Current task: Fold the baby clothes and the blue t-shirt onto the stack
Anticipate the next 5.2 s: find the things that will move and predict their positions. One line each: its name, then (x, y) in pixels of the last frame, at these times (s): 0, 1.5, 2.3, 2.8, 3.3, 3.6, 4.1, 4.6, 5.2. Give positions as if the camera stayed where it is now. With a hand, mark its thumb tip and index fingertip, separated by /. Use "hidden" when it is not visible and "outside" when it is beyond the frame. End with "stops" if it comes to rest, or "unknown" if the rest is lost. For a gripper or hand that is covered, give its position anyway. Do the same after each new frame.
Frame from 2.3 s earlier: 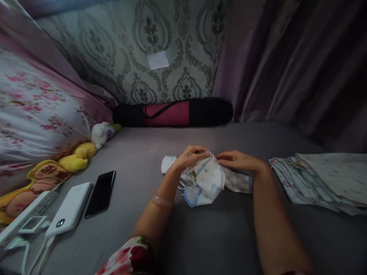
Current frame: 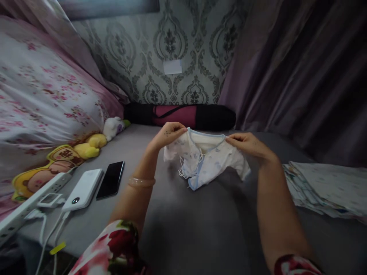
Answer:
white baby shirt with blue trim: (206, 158) (211, 149) (212, 138) (210, 161) (202, 213) (198, 200) (199, 177) (198, 179) (201, 175)
left hand: (188, 130)/(186, 134) (190, 129)/(188, 130) (188, 113)/(187, 115) (175, 126)/(177, 125) (178, 151)/(176, 156) (184, 158)/(184, 161) (186, 147)/(184, 149) (188, 148)/(185, 149) (202, 156)/(204, 154)
right hand: (225, 139)/(223, 143) (246, 136)/(245, 139) (236, 116)/(236, 119) (252, 133)/(250, 134) (229, 156)/(228, 160) (214, 163)/(214, 166) (212, 152)/(213, 155) (207, 151)/(207, 152) (237, 175)/(240, 171)

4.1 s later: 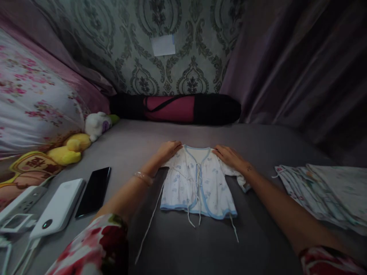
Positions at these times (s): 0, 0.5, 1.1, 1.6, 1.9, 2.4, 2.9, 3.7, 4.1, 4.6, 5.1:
left hand: (183, 147)/(181, 149) (185, 147)/(182, 148) (201, 157)/(204, 155) (221, 160)/(220, 157) (221, 163)/(221, 155) (218, 165)/(219, 156) (209, 156)/(209, 152) (191, 195)/(192, 193) (190, 192)/(194, 191) (202, 202)/(206, 200) (162, 217)/(159, 204)
right hand: (213, 152)/(214, 154) (208, 150)/(208, 151) (244, 180)/(246, 173) (244, 180)/(246, 182) (261, 163)/(260, 159) (265, 170)/(258, 166) (234, 162)/(234, 157) (203, 191)/(204, 186) (206, 184)/(204, 189) (197, 176)/(194, 175) (220, 188)/(218, 191)

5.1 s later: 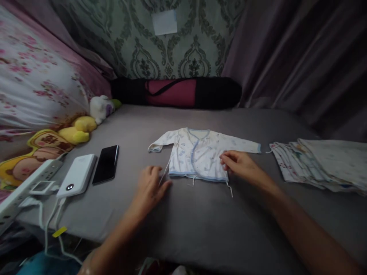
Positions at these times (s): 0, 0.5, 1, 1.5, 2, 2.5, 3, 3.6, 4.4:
left hand: (170, 180)/(166, 171) (161, 175)/(155, 176) (170, 151)/(168, 153) (174, 175)/(172, 166) (174, 172)/(173, 168) (169, 174)/(172, 173) (183, 163)/(179, 168) (198, 169)/(196, 159) (195, 185)/(198, 172)
right hand: (220, 157)/(218, 161) (232, 189)/(232, 193) (221, 184)/(220, 192) (231, 181)/(229, 178) (229, 178)/(226, 173) (232, 183)/(222, 178) (218, 165)/(219, 173) (200, 144)/(202, 145) (196, 144)/(197, 144)

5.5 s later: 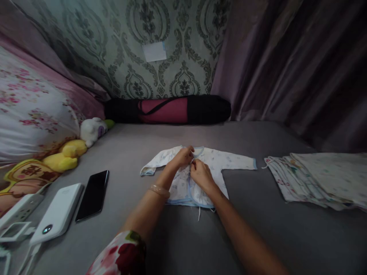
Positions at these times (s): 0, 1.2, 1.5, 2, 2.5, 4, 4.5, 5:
left hand: (190, 156)/(195, 153) (200, 197)/(201, 178) (199, 204)/(197, 175) (213, 157)/(215, 155) (214, 164)/(214, 158) (192, 175)/(191, 165) (167, 193)/(161, 197) (159, 195)/(157, 202)
right hand: (194, 164)/(191, 166) (221, 168)/(212, 162) (199, 173)/(202, 161) (199, 174)/(200, 165) (192, 207)/(193, 186) (200, 177)/(200, 165) (182, 177)/(184, 164) (172, 181)/(174, 164)

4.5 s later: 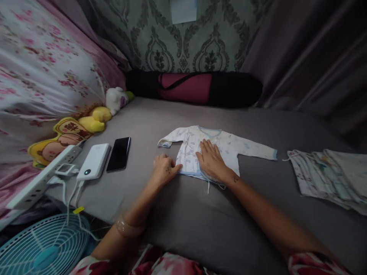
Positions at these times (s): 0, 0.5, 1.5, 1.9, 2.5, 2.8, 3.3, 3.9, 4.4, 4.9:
left hand: (181, 165)/(175, 168) (173, 166)/(171, 171) (162, 133)/(163, 132) (145, 134)/(149, 132) (157, 130)/(157, 131) (153, 131)/(153, 128) (156, 129)/(154, 130) (163, 138)/(160, 141) (175, 162)/(173, 166) (171, 166)/(166, 169)
right hand: (196, 154)/(199, 143) (186, 156)/(189, 142) (172, 167)/(176, 155) (174, 171)/(172, 161) (197, 126)/(197, 127) (199, 126)/(198, 125) (190, 127)/(187, 127) (193, 131)/(189, 128) (182, 154)/(183, 145) (173, 165)/(176, 152)

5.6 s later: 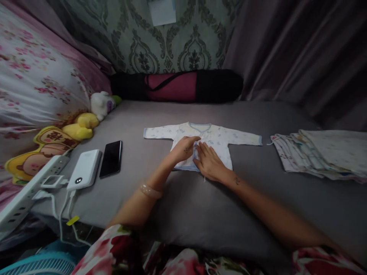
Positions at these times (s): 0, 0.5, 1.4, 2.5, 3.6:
left hand: (192, 145)/(201, 140) (196, 141)/(203, 139) (213, 144)/(211, 137) (212, 147)/(202, 136) (192, 134)/(194, 131)
right hand: (196, 159)/(197, 146) (190, 186)/(188, 168) (219, 125)/(216, 126) (205, 130)/(209, 124) (199, 153)/(199, 143)

